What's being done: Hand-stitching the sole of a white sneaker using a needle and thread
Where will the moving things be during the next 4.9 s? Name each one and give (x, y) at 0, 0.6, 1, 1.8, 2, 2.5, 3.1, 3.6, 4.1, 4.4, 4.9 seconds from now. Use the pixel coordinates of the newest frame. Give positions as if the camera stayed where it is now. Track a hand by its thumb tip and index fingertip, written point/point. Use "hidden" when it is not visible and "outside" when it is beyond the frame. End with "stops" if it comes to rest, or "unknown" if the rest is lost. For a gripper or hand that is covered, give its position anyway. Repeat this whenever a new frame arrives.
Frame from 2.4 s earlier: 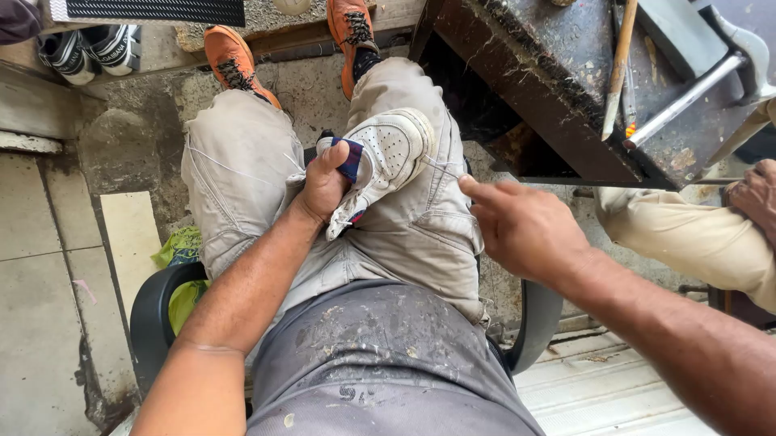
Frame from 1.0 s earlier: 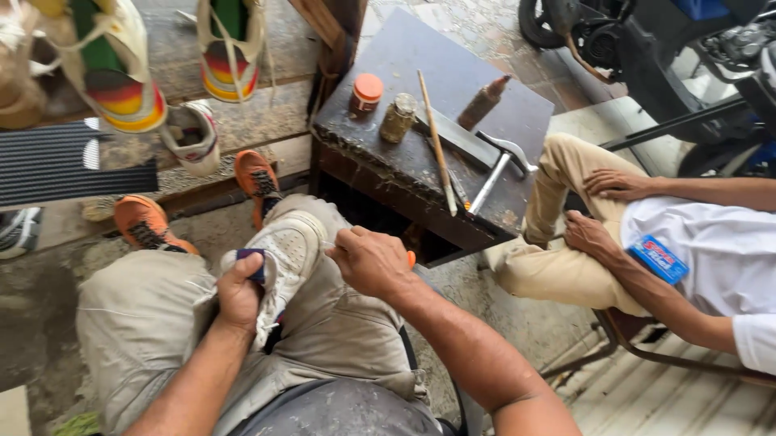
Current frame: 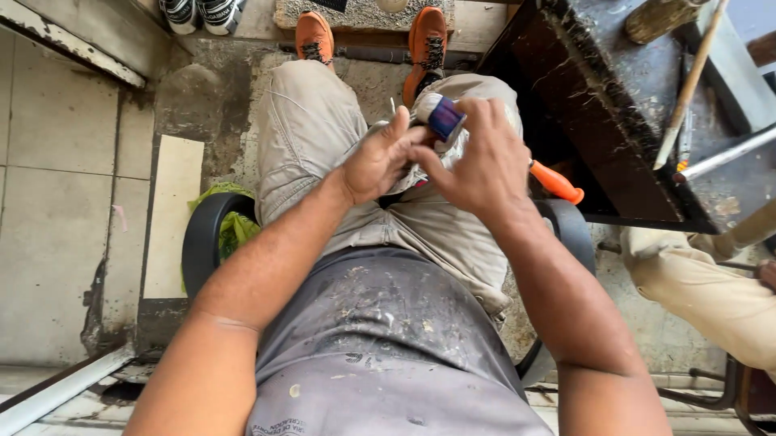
white sneaker: (434, 131) (401, 149) (404, 147) (447, 133) (447, 129) (431, 125) (433, 137) (433, 140) (429, 137) (438, 132) (434, 133)
orange-handled stitching awl: (546, 177) (546, 177) (546, 177) (548, 171) (548, 170) (550, 167) (592, 175) (602, 179) (588, 170) (641, 208) (445, 258)
white thread: hidden (379, 138) (336, 132) (304, 165) (306, 171) (300, 170) (305, 168) (309, 165) (300, 165) (530, 153) (515, 141)
left hand: (407, 97)/(445, 122) (347, 157)/(355, 106) (273, 130)/(251, 89) (433, 105)/(460, 121) (445, 111)/(462, 126) (438, 139)/(439, 145) (430, 144)/(431, 134) (437, 145)/(439, 139) (437, 152)/(435, 151) (437, 152)/(432, 153) (421, 144)/(413, 151)
right hand: (416, 151)/(459, 108) (458, 149)/(468, 124) (456, 149)/(464, 121) (509, 151)/(517, 149) (508, 148)/(515, 150) (492, 149)/(511, 138) (508, 149)/(533, 161) (550, 157)/(532, 154) (489, 148)/(526, 152) (516, 211)/(536, 198) (537, 147)/(541, 127)

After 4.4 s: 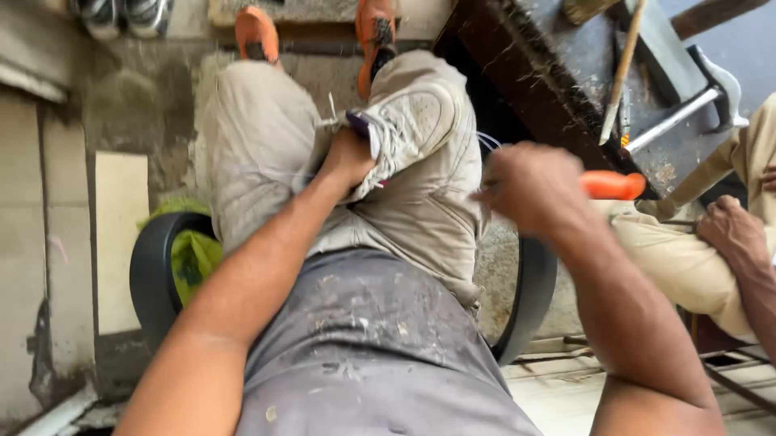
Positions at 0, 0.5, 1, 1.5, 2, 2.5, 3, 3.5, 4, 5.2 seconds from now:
white sneaker: (395, 131) (391, 132) (387, 133) (392, 130) (394, 138) (394, 138) (389, 140) (394, 134) (390, 131) (384, 143)
orange-handled stitching awl: (594, 184) (417, 253) (417, 253) (417, 253) (417, 253) (417, 253) (417, 253) (411, 249) (421, 255) (502, 206)
white thread: (487, 140) (472, 130) (498, 165) (520, 140) (521, 141) (335, 172) (303, 182) (468, 144) stops
left hand: (397, 149)/(392, 150) (379, 142)/(373, 150) (367, 146)/(369, 133) (374, 154)/(368, 128) (93, 197)/(91, 180) (338, 182)/(318, 197) (234, 166)/(225, 200) (309, 108)/(249, 42) (454, 146)/(427, 55) (432, 154)/(432, 89)
right hand: (480, 200)/(498, 185) (493, 135)/(495, 115) (540, 192)/(541, 168) (583, 155)/(592, 152) (582, 152)/(565, 140) (439, 142)/(484, 93) (422, 131)/(469, 140) (404, 247)/(424, 243) (468, 256)/(465, 238) (494, 216)/(499, 199)

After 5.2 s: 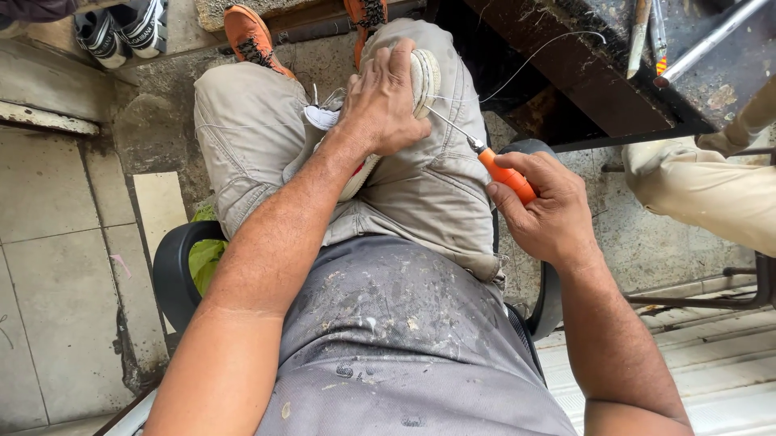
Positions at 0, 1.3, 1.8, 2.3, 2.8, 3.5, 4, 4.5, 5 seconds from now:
white sneaker: (370, 121) (376, 120) (374, 124) (375, 122) (383, 130) stops
orange-handled stitching awl: (501, 171) (503, 144) (490, 142) (501, 154) (506, 147) (497, 141) (496, 142) (493, 146) (487, 148)
left hand: (424, 124)/(412, 51) (431, 122)/(418, 53) (425, 126)/(414, 53) (434, 126)/(416, 49) (423, 119)/(432, 51) (420, 104)/(427, 68) stops
right hand: (493, 184)/(497, 164) (532, 185)/(491, 138) (517, 189)/(476, 140) (501, 168)/(487, 135) (512, 171)/(494, 141) (509, 161)/(481, 135) (507, 164)/(479, 142) (494, 160)/(476, 142) (491, 165)/(473, 145)

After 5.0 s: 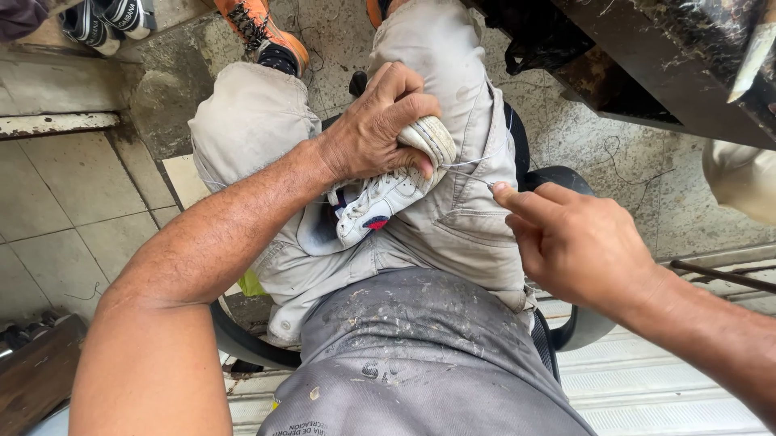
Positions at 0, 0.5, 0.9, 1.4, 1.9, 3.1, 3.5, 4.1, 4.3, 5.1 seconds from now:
white sneaker: (382, 191) (396, 182) (392, 164) (403, 152) (395, 169) (395, 192) (401, 180) (402, 164) (399, 163) (388, 175)
orange-handled stitching awl: (514, 200) (490, 193) (484, 173) (511, 149) (577, 173) (607, 195) (619, 198) (521, 197) (510, 176) (562, 154)
white thread: (467, 162) (467, 162) (467, 162) (467, 162) (236, 202) (231, 232) (238, 222) (245, 212) (243, 211) hidden
left hand: (432, 177)/(439, 112) (446, 179)/(461, 110) (336, 189)/(336, 194) (385, 189)/(385, 175) (362, 167)/(369, 182) (382, 166)/(394, 151) (393, 155)/(404, 134) (379, 129)/(392, 103) (376, 133)/(392, 107) (395, 152)/(412, 145)
right hand: (517, 224)/(498, 194) (504, 225)/(478, 184) (464, 182)/(479, 173) (463, 166)/(492, 166) (465, 171)/(527, 176) (459, 173)/(494, 175) (465, 181)/(502, 173) (500, 248)/(487, 205) (488, 223)/(482, 201) (466, 169)/(485, 168)

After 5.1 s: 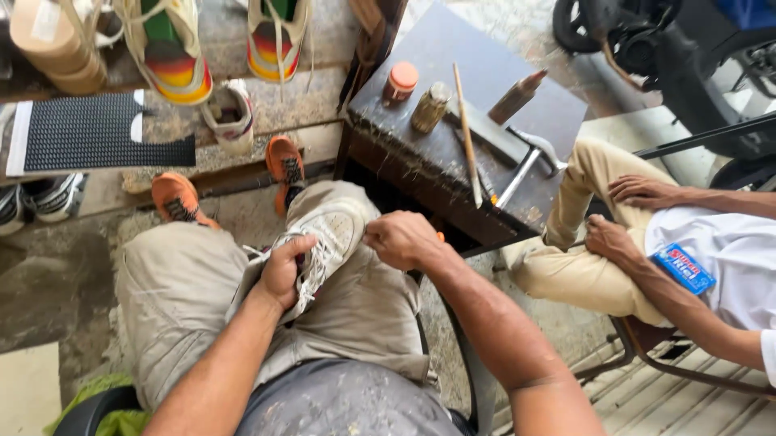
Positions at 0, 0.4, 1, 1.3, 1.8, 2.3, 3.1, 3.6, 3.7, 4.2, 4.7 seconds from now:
white sneaker: (315, 252) (321, 253) (311, 248) (308, 260) (289, 272) (283, 271) (304, 261) (314, 248) (314, 246) (310, 249) (310, 254)
orange-handled stitching awl: (418, 236) (392, 234) (412, 239) (412, 239) (412, 239) (412, 239) (412, 239) (399, 233) (399, 232) (411, 236) (392, 229)
white thread: hidden hidden (166, 309) (262, 265) (241, 282) (220, 299) (179, 335) (188, 329) (185, 329) (186, 336) (186, 335)
left hand: (321, 231)/(330, 232) (323, 234)/(326, 236) (258, 249)/(306, 251) (276, 271)/(271, 269) (200, 294)/(189, 269) (137, 335)/(106, 322) (275, 237)/(307, 242) (286, 220)/(320, 219) (285, 222)/(313, 219) (278, 256)/(297, 266) (293, 242)/(308, 237)
right hand: (367, 239)/(377, 242) (364, 241)/(371, 248) (320, 266)/(331, 226) (324, 249)/(324, 233) (322, 273)/(317, 227) (308, 239)/(309, 225) (318, 243)/(321, 238) (359, 233)/(372, 241) (358, 231)/(372, 240) (355, 226)/(361, 226) (354, 234)/(363, 234)

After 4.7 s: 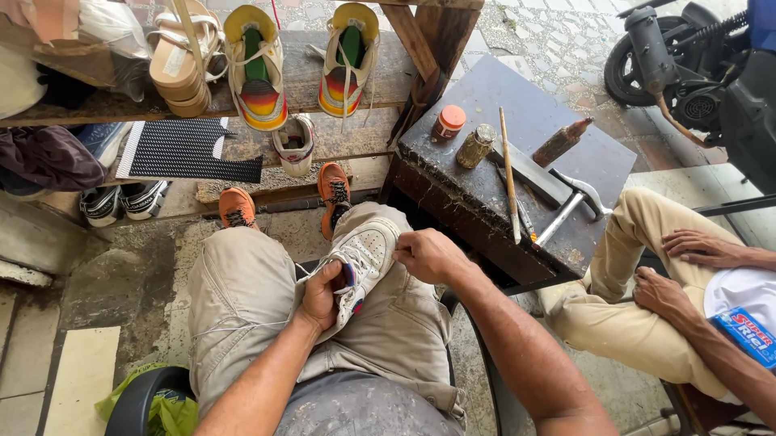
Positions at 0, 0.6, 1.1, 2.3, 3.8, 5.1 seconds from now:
orange-handled stitching awl: (430, 257) hidden hidden hidden (449, 268) (440, 283)
white thread: (242, 325) (291, 307) (317, 297) (280, 295) (231, 315) (229, 320)
left hand: (341, 255)/(354, 254) (279, 315)/(261, 297) (120, 318)/(79, 312) (223, 312)/(218, 279) (329, 271)/(329, 271) (337, 279)/(343, 270)
right hand: (395, 257)/(403, 257) (399, 259)/(404, 261) (397, 263)/(404, 266) (398, 261)/(408, 264) (386, 263)/(404, 257) (417, 285)/(414, 281)

